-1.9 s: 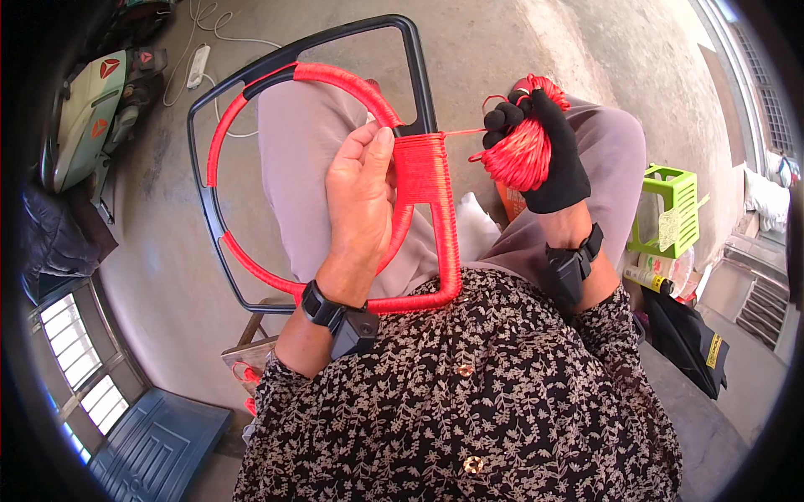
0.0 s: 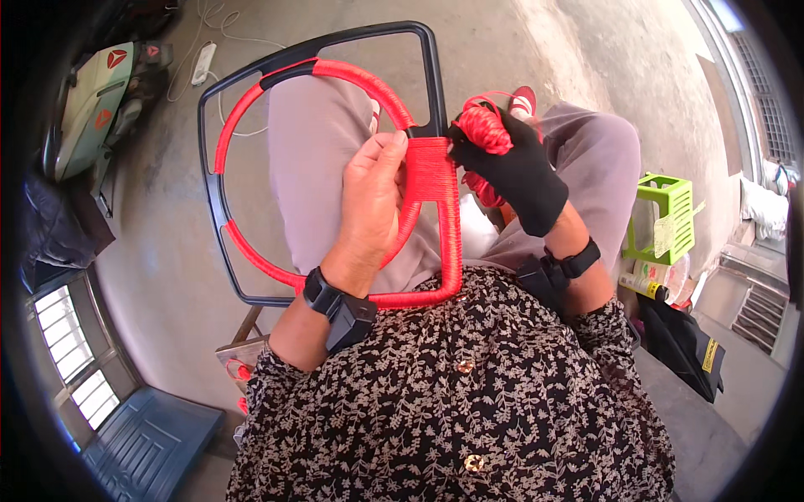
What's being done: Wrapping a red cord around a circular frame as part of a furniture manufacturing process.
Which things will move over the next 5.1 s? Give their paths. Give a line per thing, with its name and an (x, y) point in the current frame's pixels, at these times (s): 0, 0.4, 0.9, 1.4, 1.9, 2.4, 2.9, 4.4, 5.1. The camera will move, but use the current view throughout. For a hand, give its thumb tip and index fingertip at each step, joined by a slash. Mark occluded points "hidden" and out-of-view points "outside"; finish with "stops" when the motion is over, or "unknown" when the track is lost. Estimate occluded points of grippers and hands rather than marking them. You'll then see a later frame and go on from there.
bundle of red cord: (486, 141) (483, 152) (538, 103) (370, 113) (371, 127) (371, 130) (380, 134) (682, 194) (508, 158)
left hand: (394, 137)/(410, 134) (408, 148)/(418, 160) (408, 139)/(428, 153) (374, 142)/(383, 124) (388, 146)/(397, 135) (389, 143)/(397, 131) (397, 145)/(412, 135) (400, 137)/(427, 140) (403, 143)/(425, 145)
right hand: (459, 148)/(462, 123) (450, 166)/(453, 136) (530, 117)/(542, 97) (460, 130)/(464, 117) (455, 139)/(439, 126) (440, 147)/(439, 126) (466, 136)/(455, 132) (703, 174)/(694, 175) (505, 120)/(495, 123)

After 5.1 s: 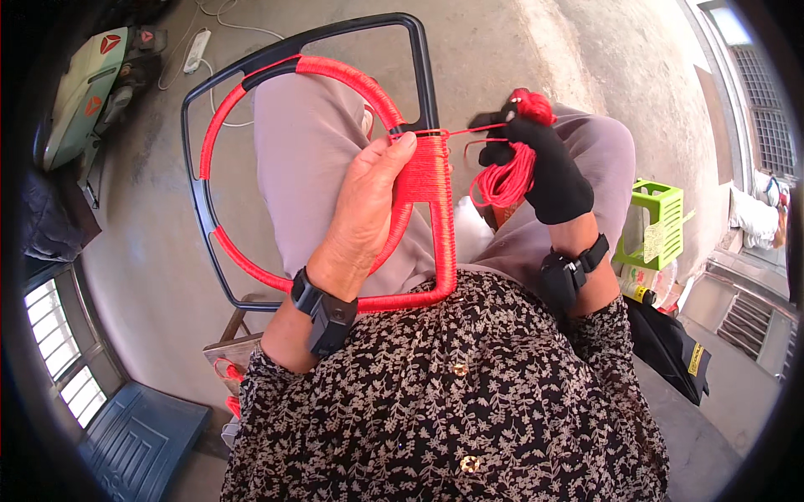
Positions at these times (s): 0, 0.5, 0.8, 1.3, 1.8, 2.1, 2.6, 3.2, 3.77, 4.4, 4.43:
black metal chair frame with red-wrapped ring: (317, 168) (319, 167) (321, 169) (258, 198) (273, 173) (305, 163) (328, 159) (324, 152) (326, 161) (319, 162) (318, 162)
bundle of red cord: (515, 157) (514, 169) (529, 178) (454, 281) (475, 198) (442, 231) (475, 178) (387, 129) (502, 93) (606, 108) (604, 110)
left hand: (406, 136)/(429, 139) (427, 144)/(441, 148) (381, 128)/(403, 129) (203, 192)/(281, 164) (289, 132)/(330, 129) (380, 113)/(406, 115) (410, 128)/(417, 117) (374, 131)/(347, 93) (392, 118)/(387, 110) (393, 111)/(403, 104) (392, 111)/(401, 103)
right hand: (514, 118)/(502, 121) (502, 129)/(488, 142) (555, 145)/(526, 133) (475, 308)/(440, 269) (493, 171)/(459, 179) (440, 249)/(429, 218) (435, 145)/(433, 96) (431, 107)/(440, 39) (490, 97)/(476, 76) (605, 80)/(611, 82) (598, 80)/(602, 81)

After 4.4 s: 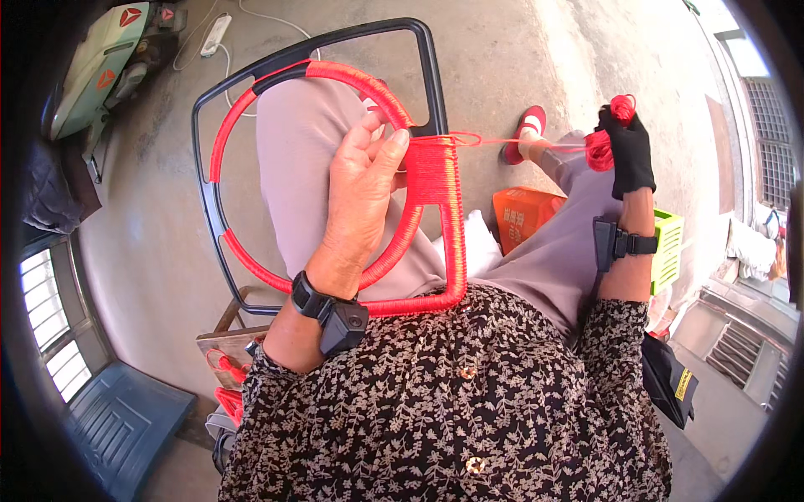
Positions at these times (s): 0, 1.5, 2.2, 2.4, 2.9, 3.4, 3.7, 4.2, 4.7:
bundle of red cord: (605, 138) (521, 153) (515, 155) (534, 140) (377, 108) (372, 122) (428, 119) (428, 109) (423, 117)
left hand: (398, 130)/(407, 122) (406, 125)/(429, 142) (434, 151)/(449, 149) (420, 138)/(423, 127) (387, 138)/(387, 116) (408, 147)/(422, 144) (403, 140)/(419, 133) (407, 135)/(421, 122) (409, 136)/(422, 123)
right hand: (603, 109)/(607, 110) (554, 100)/(541, 103) (523, 113)/(513, 123) (535, 105)/(529, 102) (491, 91)/(483, 82) (435, 162)/(420, 133) (459, 137)/(454, 119) (519, 127)/(500, 113) (417, 176)/(413, 148)

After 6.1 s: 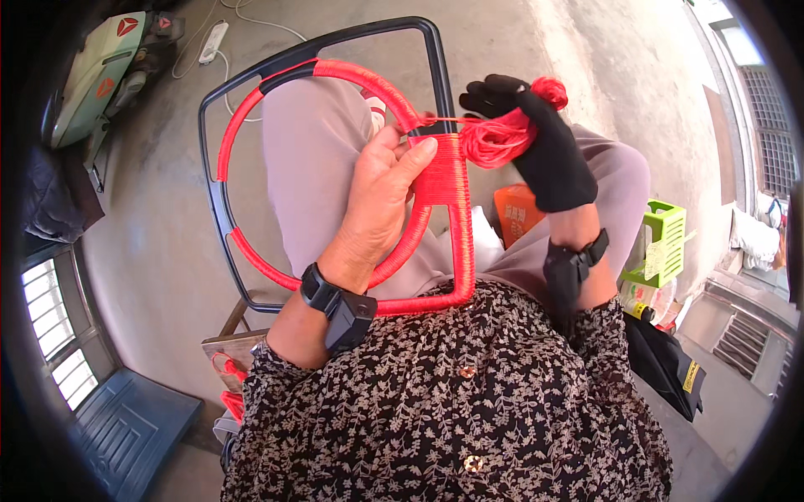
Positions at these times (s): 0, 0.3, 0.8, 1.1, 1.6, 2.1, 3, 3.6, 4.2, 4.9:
bundle of red cord: (506, 131) (608, 115) (498, 158) (521, 160) (534, 166) (688, 195) (368, 160) (554, 127) (479, 182) (521, 151)
left hand: (432, 138)/(435, 118) (430, 139)/(435, 120) (412, 137)/(411, 132) (416, 138)/(416, 139) (434, 137)/(434, 135) (443, 158)/(450, 146) (386, 154)/(361, 121) (398, 133)/(402, 126) (400, 129)/(412, 132) (406, 133)/(434, 137)
right hand: (524, 94)/(499, 80) (651, 110)/(624, 76) (466, 148)/(459, 144) (506, 128)/(499, 139) (516, 126)/(515, 148) (716, 189)/(699, 182) (445, 137)/(466, 67) (557, 137)/(563, 120) (467, 140)/(444, 144) (542, 100)/(535, 115)

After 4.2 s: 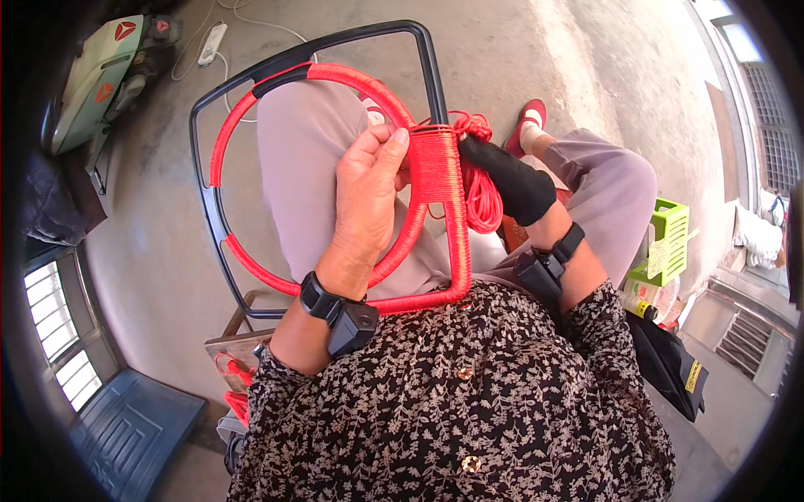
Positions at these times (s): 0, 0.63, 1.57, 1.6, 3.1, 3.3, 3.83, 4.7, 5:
bundle of red cord: (479, 182) (521, 151) (491, 157) (490, 157) (530, 148) (547, 135) (407, 104) (371, 99) (364, 95)
orange bag: (518, 228) (518, 228) (518, 228) (518, 228) (518, 228) (518, 228) (518, 228) (518, 228) (602, 238)
left hand: (399, 131)/(411, 133) (405, 134)/(433, 138) (414, 156)/(405, 150) (414, 155)/(406, 149) (399, 136)/(411, 134) (399, 132)/(398, 120) (397, 143)/(388, 126) (352, 131)/(361, 122) (345, 128)/(360, 120)
right hand: (466, 141)/(444, 145) (541, 100)/(535, 114) (462, 150)/(465, 163) (462, 153)/(465, 164) (525, 112)/(510, 117) (537, 106)/(543, 102) (555, 136)/(564, 105) (668, 105)/(661, 102) (597, 248)/(598, 236)

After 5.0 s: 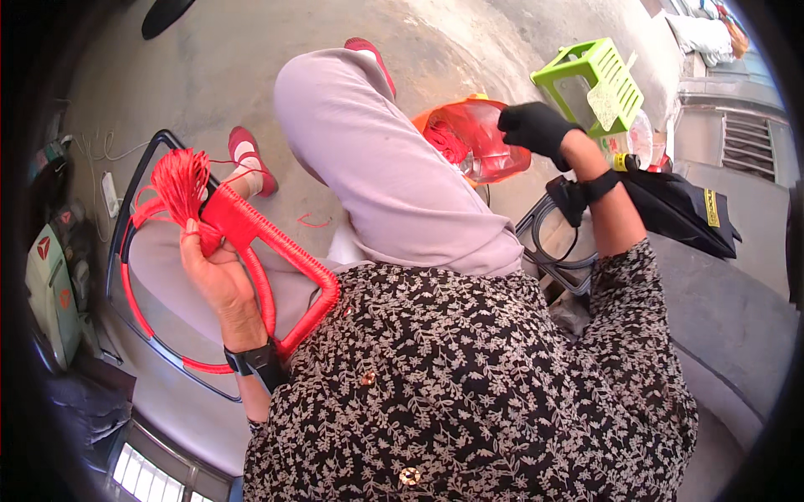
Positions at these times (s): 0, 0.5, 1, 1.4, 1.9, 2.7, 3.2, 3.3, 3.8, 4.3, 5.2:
bundle of red cord: (183, 191) (183, 193) (178, 194) (177, 196) (175, 197) (174, 205) (174, 203) (173, 202) (177, 202) (177, 200) (192, 177)
orange bag: (472, 142) (453, 144) (499, 155) (495, 146) stops
left hand: (189, 227)/(197, 208) (184, 226)/(194, 214) (182, 227)/(192, 212) (180, 232)/(188, 216) (179, 233)/(186, 213) (179, 243)/(185, 223) (179, 243)/(185, 223) (183, 243)/(188, 226) (183, 243)/(187, 221) (184, 240)/(190, 220) (203, 212)/(211, 198)
right hand: (511, 138)/(506, 125) (495, 158)/(493, 159) (536, 166)/(539, 164) (463, 238)/(465, 237) (507, 267)/(495, 266) (512, 242)/(495, 223) (539, 304)/(537, 301) (538, 305)/(536, 303) (482, 158)/(474, 158) outside (294, 192)/(300, 175)

